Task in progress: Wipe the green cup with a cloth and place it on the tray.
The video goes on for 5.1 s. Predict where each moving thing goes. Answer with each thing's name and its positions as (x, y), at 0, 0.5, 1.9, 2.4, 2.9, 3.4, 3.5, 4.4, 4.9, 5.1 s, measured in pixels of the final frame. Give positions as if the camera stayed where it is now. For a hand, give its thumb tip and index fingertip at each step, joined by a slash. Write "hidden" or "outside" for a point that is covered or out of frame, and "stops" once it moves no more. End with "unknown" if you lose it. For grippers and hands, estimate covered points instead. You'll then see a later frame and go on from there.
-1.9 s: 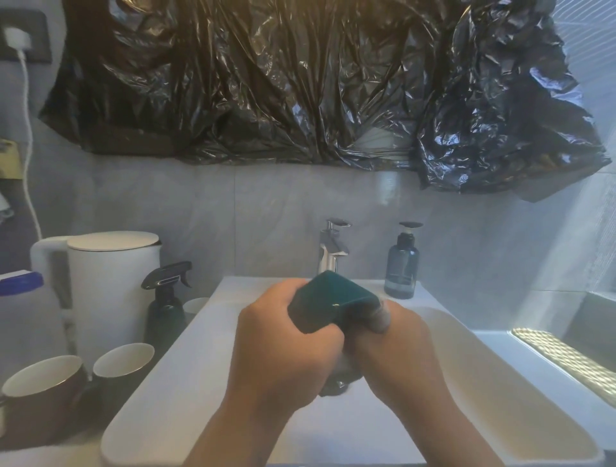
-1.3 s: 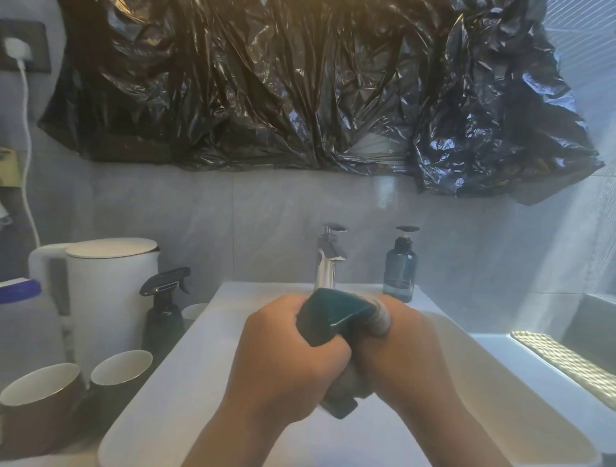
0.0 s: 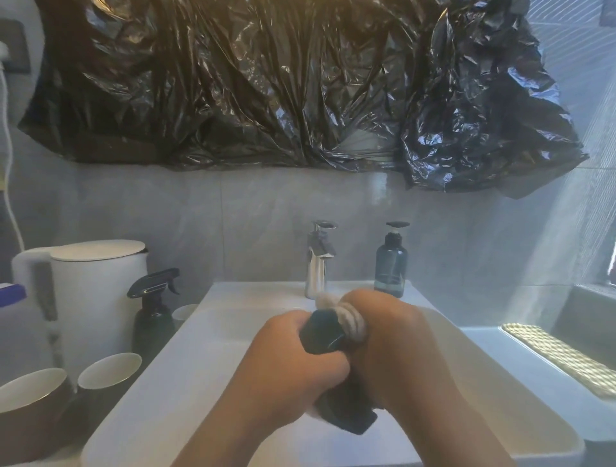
dark green faceted ceramic cup: (335, 356) (324, 334) (320, 338) (314, 319) (306, 314) (315, 325) (312, 322) (321, 349) (306, 321) (276, 314)
light grey wiping cloth: (348, 319) (365, 318) (359, 315) (327, 371) (358, 316) (364, 316) (360, 319) (346, 322) (318, 370) (351, 320)
left hand: (344, 359)/(332, 349) (320, 353)/(329, 327) (324, 327)/(312, 323) (311, 333)/(312, 311) (302, 329)/(310, 311) (314, 343)/(329, 319) (312, 337)/(328, 307) (316, 347)/(320, 333) (289, 325)/(302, 295) (247, 291)/(258, 290)
right hand: (343, 342)/(358, 338) (341, 311)/(355, 328) (338, 316)/(344, 326) (335, 317)/(341, 336) (332, 314)/(333, 332) (334, 313)/(340, 327) (332, 320)/(339, 336) (326, 334)/(340, 342) (334, 331)/(332, 348) (342, 332)/(325, 321)

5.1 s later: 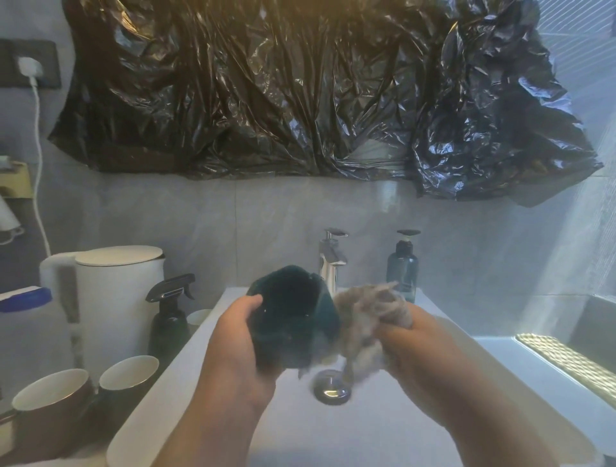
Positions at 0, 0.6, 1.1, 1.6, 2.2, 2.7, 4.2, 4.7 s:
dark green faceted ceramic cup: (292, 319) (321, 329) (323, 339) (328, 320) (319, 307) (328, 316) (309, 319) (315, 301)
light grey wiping cloth: (366, 325) (364, 420) (364, 408) (354, 386) (341, 375) (363, 386) (335, 397) (340, 411)
left hand: (264, 296)/(274, 295) (289, 298)/(315, 297) (295, 298)/(326, 305) (317, 314)/(313, 306) (332, 322)/(302, 265) (340, 339)/(317, 269) (278, 285)/(328, 272) (326, 306)/(329, 284)
right hand: (357, 338)/(340, 326) (353, 288)/(315, 283) (343, 299)/(330, 315) (378, 288)/(348, 284) (357, 294)/(344, 267) (393, 267)/(371, 282) (350, 296)/(329, 280) (310, 326)/(302, 300)

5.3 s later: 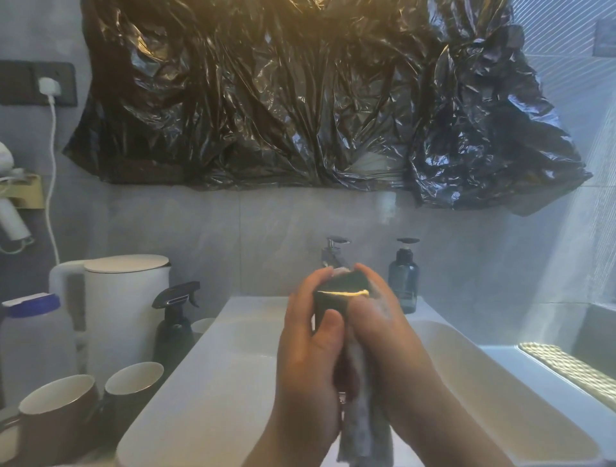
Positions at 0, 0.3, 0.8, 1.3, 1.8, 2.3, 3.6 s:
dark green faceted ceramic cup: (339, 300) (344, 319) (320, 323) (275, 309) (293, 296) (290, 296) (278, 299)
light grey wiping cloth: (361, 395) (365, 390) (341, 386) (297, 357) (303, 366) (315, 358) (296, 342)
left hand: (347, 316)/(354, 275) (337, 314)/(352, 277) (308, 293)/(349, 299) (262, 278)/(297, 274) (283, 282)/(308, 270) (273, 280)/(313, 279) (260, 270)/(291, 259)
right hand: (337, 324)/(335, 272) (342, 306)/(337, 279) (334, 300)/(324, 258) (307, 329)/(298, 282) (312, 325)/(317, 269) (335, 325)/(331, 263) (281, 357)/(292, 264)

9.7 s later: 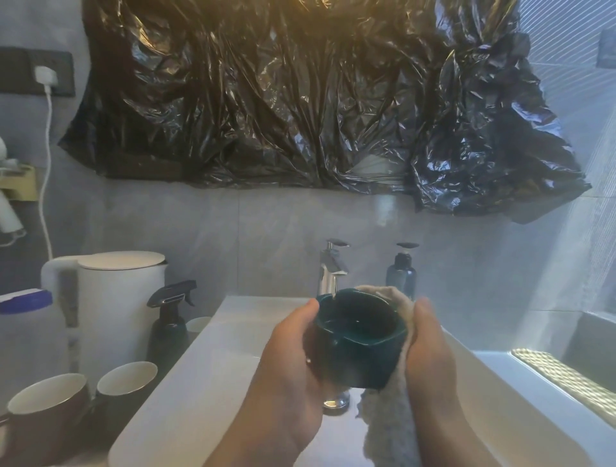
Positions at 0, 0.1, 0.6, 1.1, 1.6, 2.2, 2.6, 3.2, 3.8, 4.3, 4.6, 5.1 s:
dark green faceted ceramic cup: (358, 338) (351, 344) (333, 333) (271, 319) (224, 276) (215, 301) (228, 287) (538, 377) outside outside outside outside
light grey wiping cloth: hidden (392, 400) (371, 403) (352, 413) (273, 292) (258, 305) (260, 302) (260, 302) hidden hidden hidden hidden
left hand: (324, 301)/(358, 312) (322, 304)/(360, 316) (308, 318)/(337, 313) (241, 313)/(264, 299) (200, 274)/(222, 264) (182, 295)/(204, 287) (196, 280)/(222, 272) (487, 336)/(529, 356) outside outside outside outside

